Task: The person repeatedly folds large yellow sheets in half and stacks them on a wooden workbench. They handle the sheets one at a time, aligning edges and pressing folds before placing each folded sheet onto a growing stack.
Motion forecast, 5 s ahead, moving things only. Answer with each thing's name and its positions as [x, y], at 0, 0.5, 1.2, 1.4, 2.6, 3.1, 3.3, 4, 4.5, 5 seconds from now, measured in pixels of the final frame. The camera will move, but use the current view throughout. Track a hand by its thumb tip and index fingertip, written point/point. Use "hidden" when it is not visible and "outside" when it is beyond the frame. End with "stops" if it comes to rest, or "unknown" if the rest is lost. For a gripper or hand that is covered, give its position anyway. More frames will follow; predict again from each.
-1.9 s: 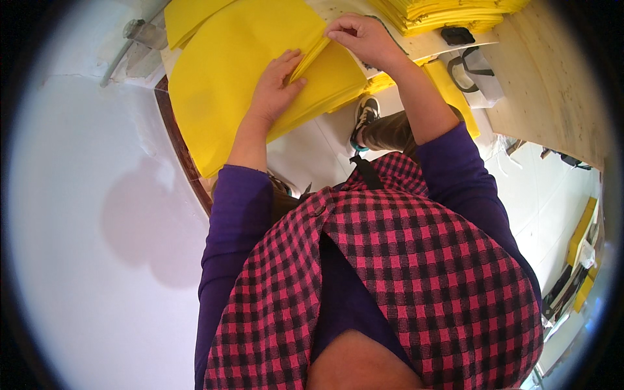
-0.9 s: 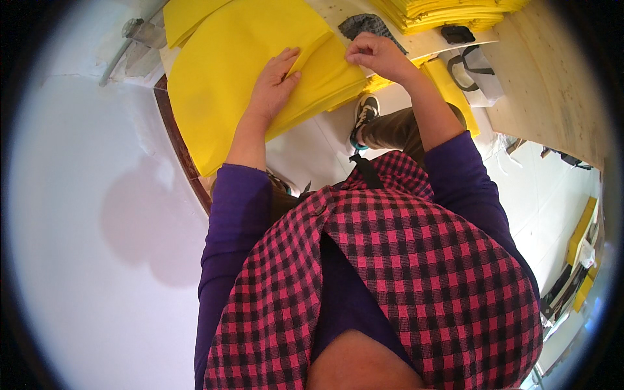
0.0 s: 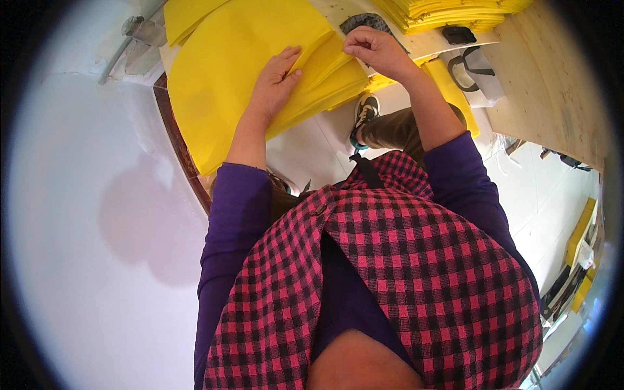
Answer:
right hand: [347, 49]/[347, 48] [344, 47]/[342, 49] [344, 47]/[341, 51] [344, 48]/[341, 51] [349, 43]/[346, 41] [350, 67]/[350, 63] [349, 63]/[351, 59] [370, 47]/[373, 45] [351, 66]/[351, 62] [344, 51]/[347, 48]

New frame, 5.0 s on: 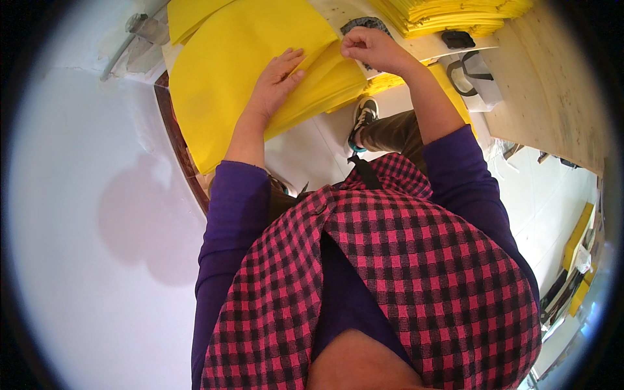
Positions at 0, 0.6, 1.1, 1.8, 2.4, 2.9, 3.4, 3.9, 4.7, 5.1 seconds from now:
left hand: [304, 73]/[304, 55] [297, 76]/[299, 54] [306, 80]/[306, 57] [312, 88]/[308, 57] [303, 85]/[310, 59] [300, 75]/[306, 57] [278, 101]/[278, 72] [198, 148]/[201, 127] [183, 133]/[191, 128] [184, 130]/[191, 127]
right hand: [344, 54]/[347, 50] [352, 64]/[352, 58] [346, 53]/[349, 50] [331, 42]/[336, 38] [338, 62]/[318, 35] [344, 59]/[332, 26] [337, 60]/[332, 50] [339, 57]/[335, 49] [337, 45]/[338, 38] [341, 49]/[348, 49]

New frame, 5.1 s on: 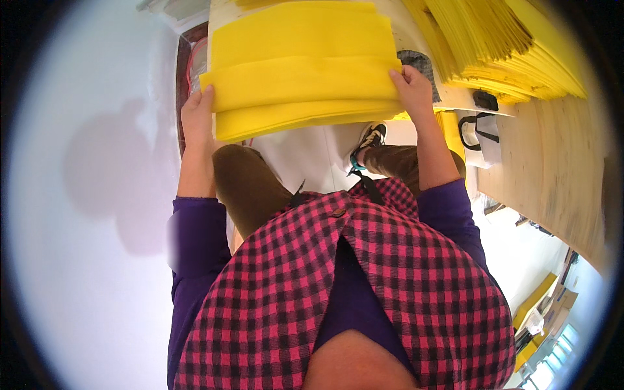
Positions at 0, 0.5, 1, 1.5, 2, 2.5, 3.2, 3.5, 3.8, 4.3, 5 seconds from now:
left hand: [209, 87]/[217, 87] [208, 86]/[215, 87] [206, 94]/[213, 94] [213, 95]/[214, 101] [214, 95]/[213, 99] [215, 96]/[218, 100] [359, 89]/[347, 63] [283, 83]/[265, 60] [248, 87]/[228, 68] unknown
right hand: [389, 71]/[393, 73] [393, 82]/[406, 70] [392, 75]/[398, 62] [393, 80]/[399, 69] [344, 71]/[354, 43] [314, 85]/[329, 55] [350, 81]/[368, 54] [349, 81]/[367, 54] [346, 79]/[366, 52] [371, 101]/[387, 75] [398, 84]/[381, 87]

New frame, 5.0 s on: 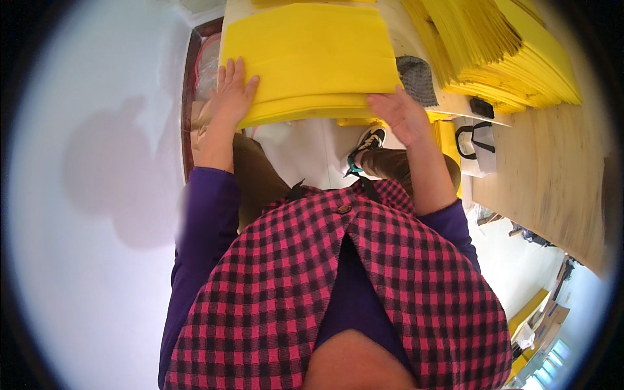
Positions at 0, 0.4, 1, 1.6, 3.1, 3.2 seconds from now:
bunch of yellow fabric sheets: [310, 52] [309, 53] [307, 50] [310, 45] stops
left hand: [256, 78]/[238, 59] [258, 90]/[251, 75] [217, 83]/[229, 78] [235, 38]/[239, 35] [230, 58]/[233, 51] [230, 59]/[235, 53]
right hand: [397, 86]/[381, 88] [394, 78]/[389, 80] [401, 78]/[395, 80] [386, 37]/[386, 41] [394, 46]/[393, 44] [394, 47]/[393, 46]

